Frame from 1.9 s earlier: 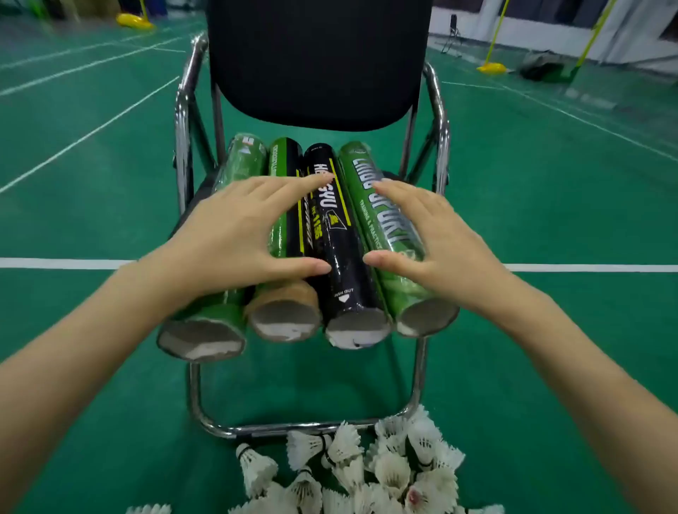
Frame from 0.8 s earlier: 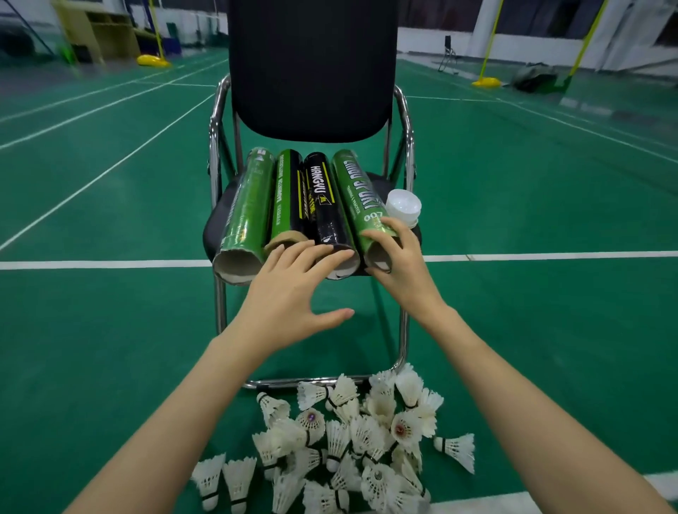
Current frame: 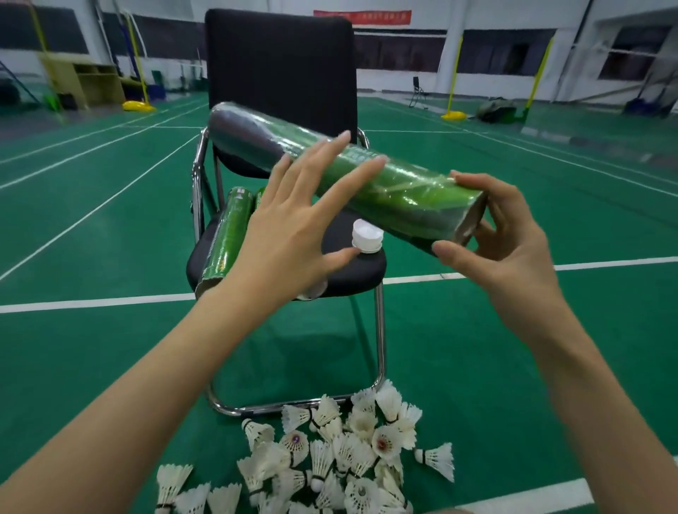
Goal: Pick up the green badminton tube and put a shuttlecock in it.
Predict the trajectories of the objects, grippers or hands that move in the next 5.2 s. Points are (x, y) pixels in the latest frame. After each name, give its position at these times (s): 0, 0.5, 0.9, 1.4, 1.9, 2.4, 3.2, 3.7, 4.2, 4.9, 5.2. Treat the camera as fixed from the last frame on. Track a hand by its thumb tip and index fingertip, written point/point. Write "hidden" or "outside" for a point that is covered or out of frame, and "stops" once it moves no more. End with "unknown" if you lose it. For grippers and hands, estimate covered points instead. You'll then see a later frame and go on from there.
green and black badminton tube: (347, 175) (227, 393) (222, 469) (226, 492) (227, 503) outside outside stops
white feather shuttlecock: (355, 456) (355, 456) (355, 456) (355, 456) (349, 450) (341, 446) (337, 476) hidden hidden hidden hidden
white shuttlecock with red mark inside: (387, 442) (387, 442) (387, 442) (387, 442) (387, 442) (387, 442) (387, 442) (387, 442) (387, 442) (389, 437) (371, 444)
left hand: (357, 250)/(370, 157) (329, 410)/(338, 326) (304, 470)/(306, 399) (292, 486)/(286, 428) (292, 499)/(284, 439) (291, 511)/(284, 449) outside/(298, 456) outside/(303, 461) outside/(303, 462) outside/(306, 465) outside/(301, 465)
right hand: (425, 251)/(453, 184) (383, 401)/(362, 330) (324, 450)/(321, 393) (341, 464)/(338, 443) (339, 452)/(340, 448) (342, 444)/(341, 443) (318, 482)/(326, 461) (322, 491)/(321, 481) (368, 454)/(367, 452) (385, 443)/(386, 441) (375, 449)/(374, 446)

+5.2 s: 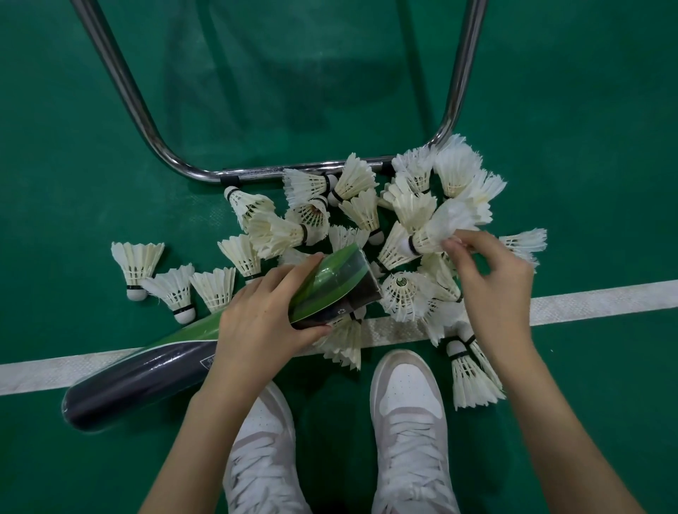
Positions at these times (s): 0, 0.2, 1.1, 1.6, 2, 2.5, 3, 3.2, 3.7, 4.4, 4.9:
white shuttlecock with red mark inside: (438, 231) (396, 250) (371, 282) hidden hidden hidden hidden hidden hidden hidden hidden
white feather shuttlecock: (406, 295) (406, 295) (406, 295) (410, 284) (413, 278) (417, 271) (418, 270) (419, 268) (407, 266) (371, 280) (372, 283)
left hand: (330, 332)/(317, 255) (329, 332)/(316, 254) (328, 335)/(314, 256) (327, 335)/(313, 256) (329, 339)/(316, 260) (325, 341)/(312, 263) (326, 340)/(314, 262) (327, 340)/(314, 262) (327, 342)/(314, 265) stops
right hand: (445, 240)/(441, 234) (406, 259)/(407, 256) (348, 302)/(360, 274) (347, 307)/(347, 290) (346, 309)/(348, 286) (404, 264)/(408, 250) (413, 245)/(414, 227) (412, 268)/(416, 256) (410, 268)/(412, 266) (338, 318)/(351, 290) (347, 314)/(357, 285)

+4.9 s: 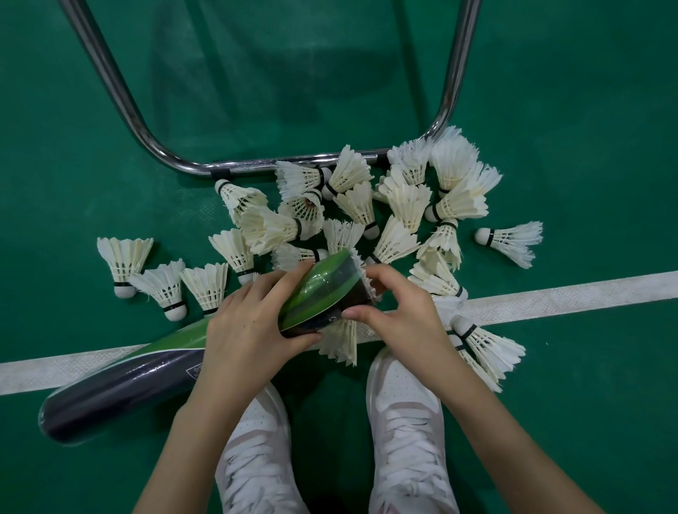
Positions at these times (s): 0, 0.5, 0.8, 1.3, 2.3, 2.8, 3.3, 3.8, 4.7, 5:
white feather shuttlecock: (394, 243) (394, 243) (394, 243) (394, 243) (382, 255) (380, 254) (363, 276) (364, 278) hidden hidden
white feather shuttlecock: (409, 206) (409, 206) (409, 206) (409, 206) (440, 221) (392, 227) stops
right hand: (339, 308)/(349, 278) (338, 309)/(340, 292) (338, 309)/(341, 293) (384, 271)/(379, 266) (396, 252)/(395, 250) (396, 254)/(400, 248) (339, 303)/(355, 279) (344, 303)/(355, 282) (335, 309)/(340, 277) (336, 308)/(344, 280)

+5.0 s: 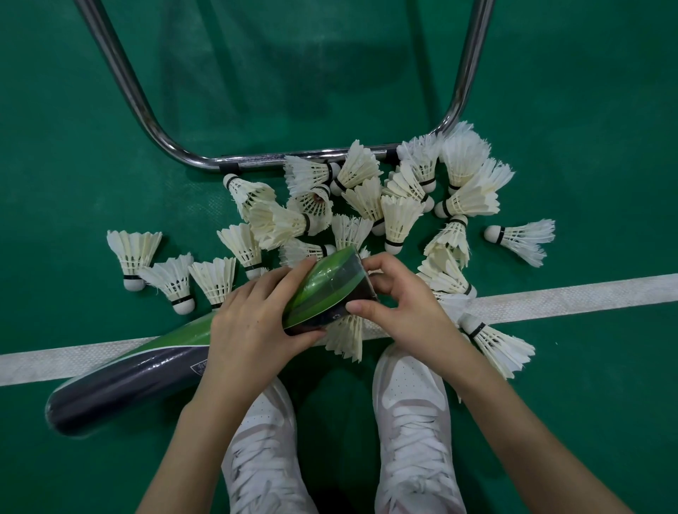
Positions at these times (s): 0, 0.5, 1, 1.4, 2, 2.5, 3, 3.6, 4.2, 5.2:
white feather shuttlecock: (399, 221) (399, 221) (406, 231) (414, 231) (366, 263) (367, 270) hidden hidden hidden hidden
right hand: (342, 303)/(351, 274) (397, 242)/(395, 225) (399, 244)/(399, 222) (425, 231)/(429, 224) (337, 301)/(355, 269) (338, 304)/(358, 277) (341, 304)/(353, 284) (345, 303)/(356, 287) (372, 284)/(377, 269) (378, 269)/(377, 269)

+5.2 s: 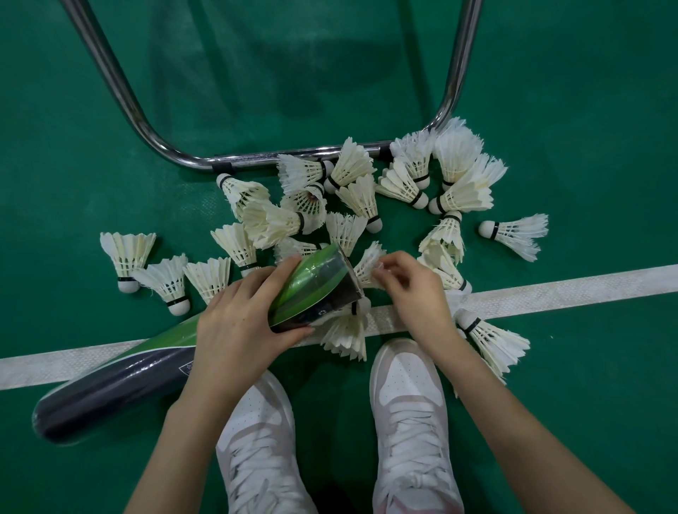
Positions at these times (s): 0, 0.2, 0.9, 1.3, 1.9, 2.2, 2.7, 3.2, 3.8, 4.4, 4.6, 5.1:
white feather shuttlecock: (368, 267) (380, 251) (357, 272) (361, 283) hidden hidden hidden hidden hidden hidden hidden hidden
white feather shuttlecock: (344, 230) (344, 230) (344, 230) (344, 230) (344, 230) (344, 230) (344, 230) (344, 230) (351, 240) (377, 249) (363, 263) (351, 277)
left hand: (312, 332)/(293, 257) (310, 333)/(293, 257) (312, 339)/(300, 260) (317, 344)/(303, 267) (321, 344)/(305, 268) (321, 342)/(304, 267) (321, 345)/(307, 268) (308, 329)/(289, 255) (305, 334)/(289, 261) (305, 336)/(288, 264) (306, 337)/(289, 265) (307, 343)/(293, 268)
right hand: (373, 266)/(372, 266) (394, 249)/(395, 246) (331, 295)/(345, 270) (334, 312)/(353, 275) (333, 311)/(348, 277) (332, 307)/(346, 271) (337, 308)/(348, 277) (352, 279)/(356, 256) (351, 249)/(355, 216) (386, 251)/(388, 244) (365, 270)/(367, 263) (328, 306)/(337, 283)

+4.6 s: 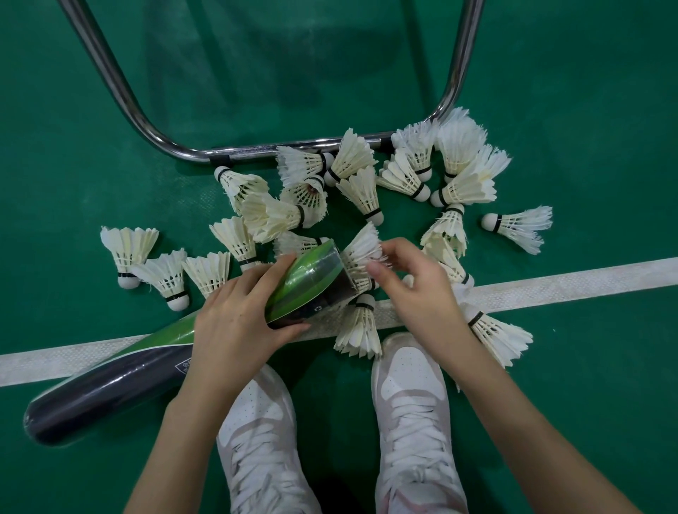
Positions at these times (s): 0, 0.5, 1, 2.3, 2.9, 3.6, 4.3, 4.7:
green and black badminton tube: (191, 341) (193, 344) (197, 344) (199, 344) (199, 343) (208, 343) stops
white feather shuttlecock: (362, 252) (351, 266) (356, 271) hidden hidden hidden hidden hidden
white feather shuttlecock: (441, 296) (441, 296) (441, 296) (441, 296) (441, 296) (434, 285) (367, 267) (370, 276)
left hand: (305, 329)/(287, 256) (306, 335)/(292, 259) (312, 339)/(298, 260) (316, 339)/(300, 262) (312, 337)/(298, 260) (322, 341)/(310, 264) stops
right hand: (365, 260)/(367, 253) (327, 297)/(336, 274) (338, 302)/(344, 287) (341, 296)/(337, 284) (457, 276)/(457, 271) (443, 289)/(438, 277) (356, 276)/(361, 253) (338, 307)/(359, 264)

